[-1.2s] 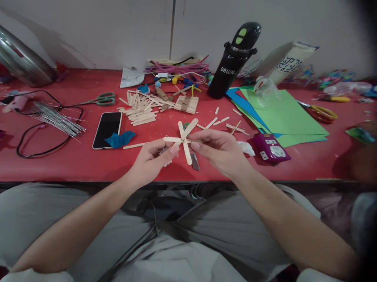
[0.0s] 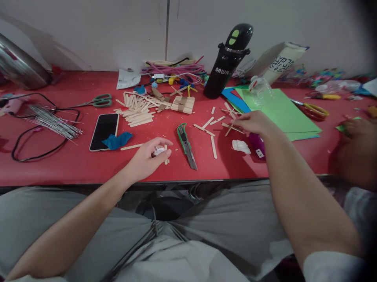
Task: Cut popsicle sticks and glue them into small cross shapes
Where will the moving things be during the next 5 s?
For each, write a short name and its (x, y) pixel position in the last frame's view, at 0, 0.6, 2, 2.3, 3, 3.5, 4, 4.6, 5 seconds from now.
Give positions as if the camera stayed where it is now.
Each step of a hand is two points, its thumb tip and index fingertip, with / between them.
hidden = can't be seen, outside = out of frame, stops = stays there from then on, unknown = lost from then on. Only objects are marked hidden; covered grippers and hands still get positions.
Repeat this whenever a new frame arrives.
wooden popsicle-stick cross: (231, 127) (179, 150) (155, 158) (156, 158) stops
small white glue bottle: (160, 150) (158, 160) hidden hidden hidden hidden hidden hidden hidden
left hand: (171, 151)/(172, 148) (172, 163)/(169, 164) (145, 153)/(146, 153) (146, 151)/(146, 154) (145, 149)/(144, 154) (145, 150)/(146, 152) (147, 152)/(147, 154) (148, 153)/(148, 154) (150, 157)/(151, 157)
right hand: (231, 122)/(234, 125) (191, 142)/(195, 144) (166, 163)/(168, 169) stops

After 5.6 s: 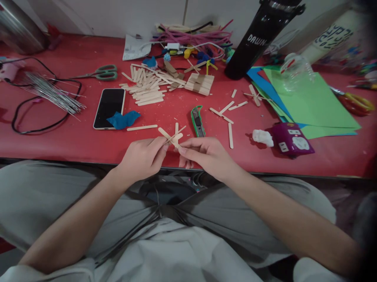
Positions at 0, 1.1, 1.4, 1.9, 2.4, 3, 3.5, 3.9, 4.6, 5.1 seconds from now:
notched popsicle stick: (173, 136) (170, 139) (170, 137) (171, 138) (170, 137) (165, 133) (173, 140) (177, 135) (174, 133) (174, 134)
left hand: (164, 147)/(165, 148) (164, 146)/(163, 150) (165, 147)/(163, 150) (167, 146)/(164, 151) (165, 147)/(163, 147) (166, 142)/(162, 151) (174, 143)/(168, 158) (172, 135)/(166, 153) (171, 141)/(170, 148) (169, 143)/(168, 151)
right hand: (176, 150)/(176, 155) (174, 153)/(174, 158) (175, 154)/(174, 159) (178, 148)/(172, 152) (177, 148)/(174, 154) (184, 138)/(178, 141) (187, 139)/(182, 137) (194, 139)/(182, 142) (186, 145)/(175, 144) (185, 147)/(174, 149)

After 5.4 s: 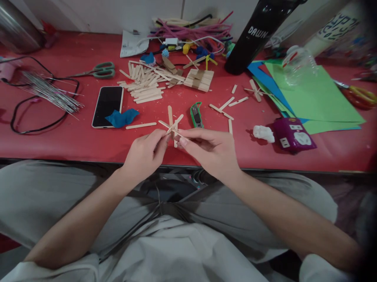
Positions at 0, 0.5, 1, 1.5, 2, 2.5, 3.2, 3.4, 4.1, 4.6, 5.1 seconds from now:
left hand: (167, 139)/(168, 144) (167, 138)/(167, 141) (169, 140)/(170, 143) (166, 139)/(171, 140) (168, 140)/(171, 140) (168, 140)/(173, 142) (171, 139)/(172, 145) (171, 138)/(170, 146) (170, 135)/(166, 148) (172, 133)/(162, 148) (173, 134)/(169, 150)
right hand: (181, 141)/(177, 136) (179, 140)/(178, 141) (178, 141)/(181, 148) (177, 145)/(179, 150) (181, 146)/(178, 148) (183, 145)/(180, 146) (180, 142)/(178, 145) (182, 140)/(180, 144) (183, 144)/(178, 138) (182, 141)/(176, 138) (182, 133)/(183, 132)

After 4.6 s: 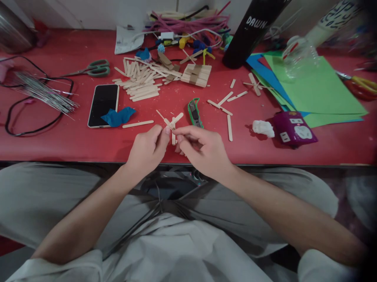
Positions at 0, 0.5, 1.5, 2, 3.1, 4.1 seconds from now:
left hand: (169, 131)/(159, 147) (170, 132)/(167, 148) (172, 131)/(172, 141) stops
right hand: (179, 138)/(173, 136) (179, 131)/(180, 129) (181, 133)/(178, 137) (182, 137)/(176, 138) (178, 132)/(179, 140) (180, 130)/(182, 139)

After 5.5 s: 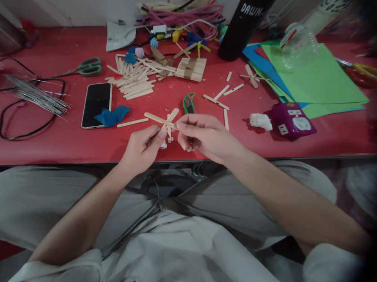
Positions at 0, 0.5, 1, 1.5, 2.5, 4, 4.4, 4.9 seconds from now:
small white glue bottle: (163, 145) (163, 144) (162, 146) (160, 148) (162, 145) (166, 136) stops
left hand: (167, 132)/(164, 144) (165, 132)/(164, 139) (167, 133)/(167, 140) (169, 133)/(168, 144) (168, 131)/(170, 128) (169, 133)/(164, 129) (165, 135)/(164, 135) (166, 134)/(164, 136)
right hand: (175, 125)/(181, 134) (172, 128)/(177, 134) (174, 128)/(177, 135) (177, 126)/(179, 131) (171, 131)/(170, 137) (169, 134)/(173, 145) (167, 137)/(175, 148) (170, 135)/(170, 145)

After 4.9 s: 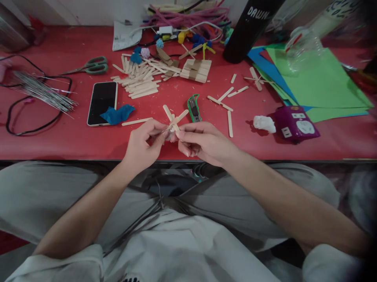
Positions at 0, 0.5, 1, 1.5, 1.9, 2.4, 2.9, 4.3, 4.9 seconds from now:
wooden popsicle-stick cross: (174, 124) (175, 125) (174, 126) (172, 137) (169, 143) (169, 149) (167, 149) (169, 127) (168, 144)
notched popsicle stick: (174, 124) (175, 125) (174, 126) (172, 137) (169, 143) (169, 149) (167, 149) (169, 127) (168, 144)
small white glue bottle: (171, 136) (172, 135) (172, 135) hidden hidden hidden hidden (157, 140) hidden
left hand: (171, 133)/(168, 135) (170, 134)/(171, 135) (174, 134)/(171, 133) (172, 138)/(171, 136) (165, 141)/(162, 144) (164, 149)/(161, 146) (168, 147)/(160, 147) (167, 126)/(162, 139) (168, 146)/(161, 152)
right hand: (175, 133)/(175, 143) (176, 137)/(181, 148) (178, 135)/(182, 149) (186, 134)/(172, 135) (183, 138)/(166, 138) (174, 141)/(166, 143) (167, 144)/(167, 147) (172, 133)/(165, 138) (182, 137)/(166, 143)

